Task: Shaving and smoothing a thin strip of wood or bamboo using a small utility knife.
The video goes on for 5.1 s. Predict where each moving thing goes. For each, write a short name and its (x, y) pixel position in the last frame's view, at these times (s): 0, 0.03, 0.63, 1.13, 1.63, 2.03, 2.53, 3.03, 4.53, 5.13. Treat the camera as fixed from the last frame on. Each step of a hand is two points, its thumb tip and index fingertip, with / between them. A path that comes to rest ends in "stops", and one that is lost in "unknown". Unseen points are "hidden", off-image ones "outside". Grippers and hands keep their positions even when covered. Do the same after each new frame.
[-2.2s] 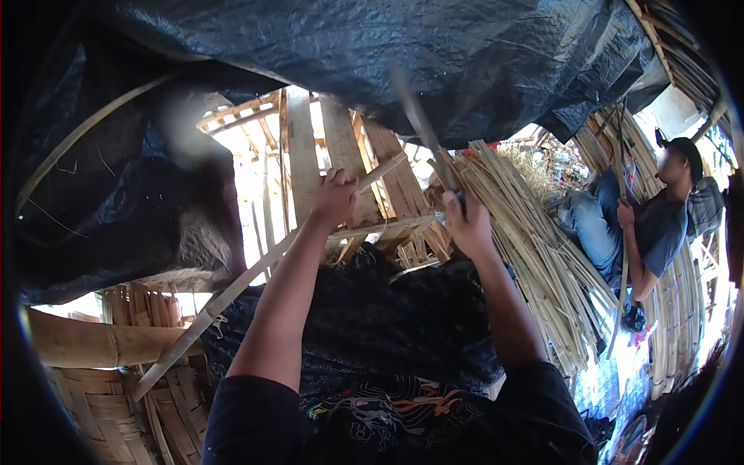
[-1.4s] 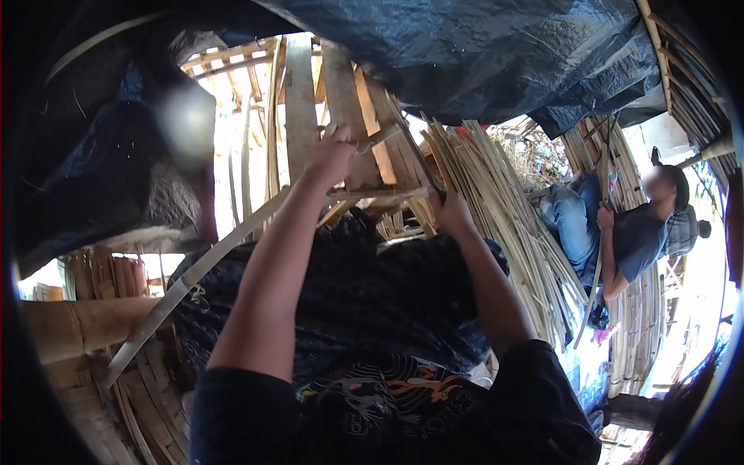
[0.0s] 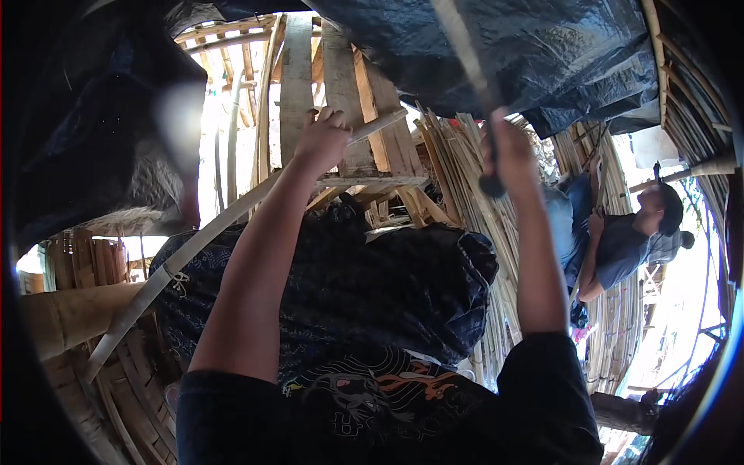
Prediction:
long thin bamboo strip: (256, 195) (258, 195) (261, 191) (269, 184) (256, 205) (256, 206) (257, 195) (263, 198) (250, 216) (247, 226)
machete with dark handle: (477, 81) (508, 73) (594, 91) (465, 161) (405, 145) (440, 157) (620, 65) (400, 147) (543, 257) (536, 253)
left hand: (346, 137)/(344, 137) (346, 137)/(344, 137) (349, 140)/(348, 138) (342, 145)/(346, 142) (342, 150)/(344, 146) (348, 145)/(345, 145) (339, 147)/(345, 141) (365, 136)/(367, 134) (340, 170)/(333, 149) (149, 291)/(135, 278)
right hand: (499, 110)/(485, 141) (523, 108)/(499, 132) (543, 135)/(513, 143) (490, 158)/(486, 153) (467, 143)/(471, 150) (489, 130)/(485, 148) (540, 114)/(540, 109) (497, 178)/(514, 170) (495, 263)/(502, 264) (530, 243)/(537, 245)

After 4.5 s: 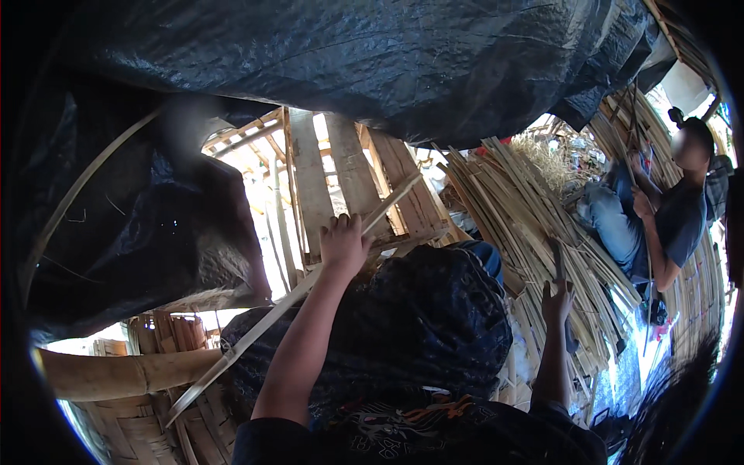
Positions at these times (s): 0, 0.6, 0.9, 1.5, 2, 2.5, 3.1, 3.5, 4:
long thin bamboo strip: (296, 293) (295, 302) (291, 304) (293, 302) (298, 297) (304, 289) (294, 303) (287, 308) (312, 281)
machete with dark handle: (560, 285) (534, 292) stops
small knife with pink handle: hidden hidden hidden hidden (568, 263) (569, 265) (521, 237) (549, 198) (405, 204)
left hand: (366, 240)/(355, 223) (220, 356)/(208, 347) (247, 335)/(233, 326) (292, 313)/(280, 302) (293, 311)/(283, 307) (288, 313)/(278, 306) (291, 312)/(279, 306) (293, 310)/(279, 310) (318, 287)/(302, 292)
right hand: (548, 285)/(556, 283) (583, 251)/(591, 251) (594, 252)/(600, 252) (601, 266)/(611, 261) (561, 266)/(569, 256) (564, 262)/(566, 257) (514, 243)/(526, 246) (547, 197)/(553, 195) (407, 220)/(408, 211)

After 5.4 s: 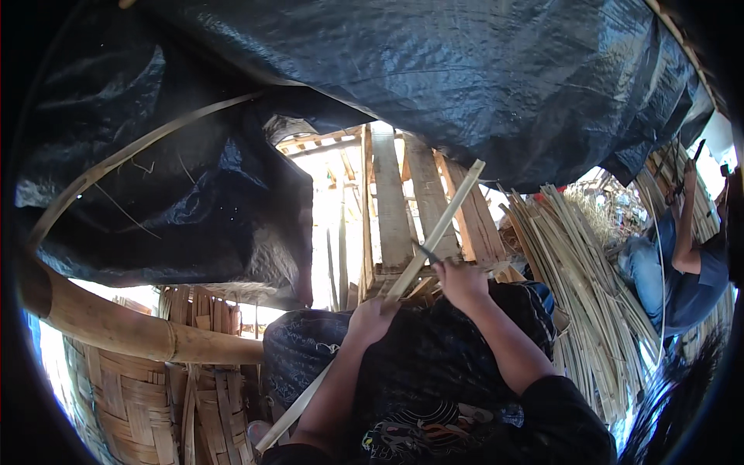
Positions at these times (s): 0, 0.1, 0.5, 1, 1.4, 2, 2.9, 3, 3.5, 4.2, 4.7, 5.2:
long thin bamboo strip: (384, 305) (382, 307) (378, 308) (376, 320) (376, 320) (374, 313) (387, 304) (386, 303) (392, 307) (405, 317) (417, 325) (395, 312)
small knife with pink handle: (434, 258) (442, 244) (442, 240) (447, 240) (439, 239) (443, 242) (424, 257) (425, 257) (437, 249) (451, 245) (461, 244) (438, 248)
left hand: (399, 304)/(385, 308) (399, 303)/(385, 307) (396, 290)/(378, 269) (600, 422)/(607, 361) outside/(576, 330) (378, 312)/(361, 302) (394, 308)/(384, 299) (393, 307)/(384, 297) (398, 310)/(389, 302) (405, 318)/(403, 312) (414, 325)/(417, 314) (399, 315)/(394, 307)
right hand: (437, 265)/(449, 268) (442, 258)/(452, 264) (448, 249)/(458, 254) (448, 250)/(459, 255) (441, 248)/(451, 254) (447, 250)/(456, 248) (434, 269)/(437, 261) (435, 268)/(438, 260) (445, 261)/(450, 258) (462, 253)/(467, 253) (466, 248)/(471, 249) (451, 258)/(456, 256)

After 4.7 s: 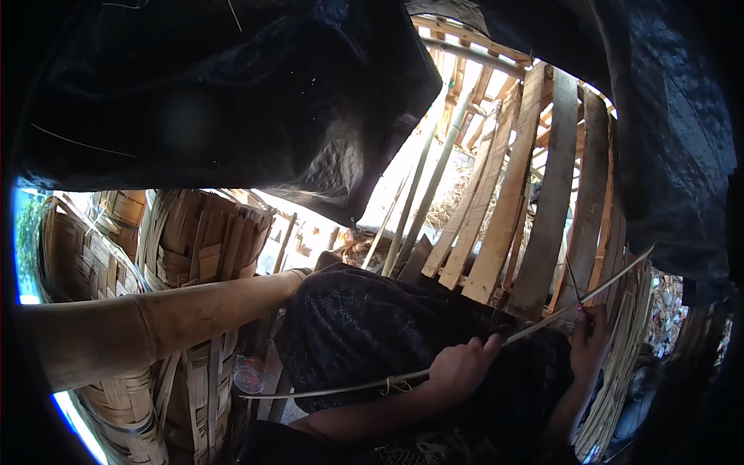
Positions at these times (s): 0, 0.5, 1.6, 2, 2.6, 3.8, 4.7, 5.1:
long thin bamboo strip: (482, 351) (472, 330) (471, 314) stops
small knife with pink handle: (580, 302) (557, 289) (544, 288) (554, 287) (550, 285) (555, 282) (551, 283) (546, 288)
left hand: (482, 357)/(490, 342) (475, 339)/(474, 325) (475, 322)/(466, 302) stops
right hand: (582, 313)/(584, 315) (562, 309)/(566, 307) (544, 305)/(547, 304) (553, 301)/(552, 305) (547, 300)/(549, 303) (551, 301)/(554, 304) (554, 300)/(556, 302) (548, 304)/(551, 307)

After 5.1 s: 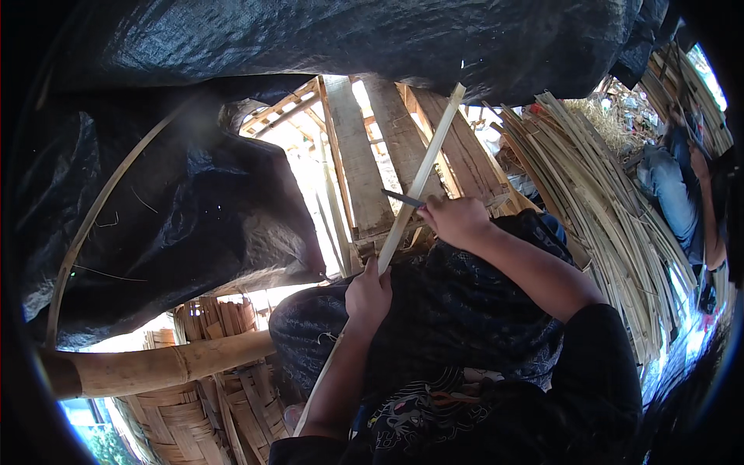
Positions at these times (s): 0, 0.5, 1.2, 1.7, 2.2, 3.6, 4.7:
small knife with pink handle: (413, 202) (409, 206) (418, 188) (421, 184) (422, 178) (424, 173) (425, 170)
right hand: (423, 210)/(440, 209) (419, 216)/(436, 214) (423, 201)/(441, 203) (428, 196)/(445, 196) (428, 191)/(444, 190) (430, 183)/(446, 182) (427, 179)/(448, 190)

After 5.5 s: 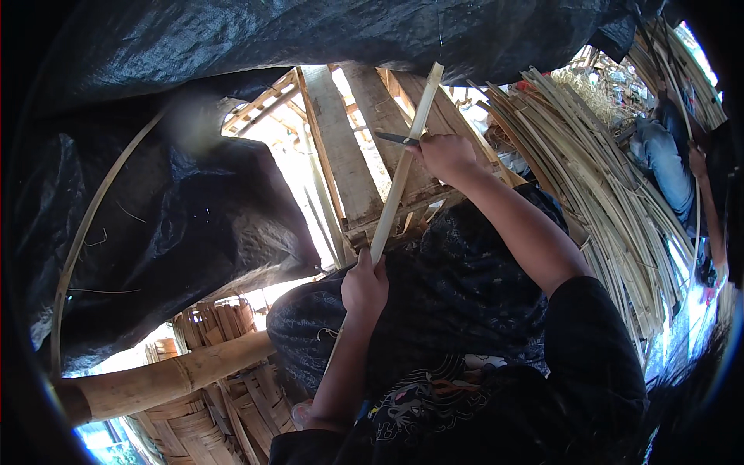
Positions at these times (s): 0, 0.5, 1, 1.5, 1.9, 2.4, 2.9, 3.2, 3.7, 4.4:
small knife with pink handle: (406, 141) (413, 147) (422, 145) (420, 143) (411, 126) (426, 142) (427, 134) (428, 135) (426, 135) (421, 110)
right hand: (409, 149)/(431, 156) (417, 156)/(439, 165) (426, 155)/(445, 161) (428, 154)/(447, 155) (416, 136)/(436, 140) (434, 150)/(449, 154) (436, 144)/(450, 149) (436, 146)/(450, 152) (434, 145)/(449, 150) (430, 118)/(442, 128)

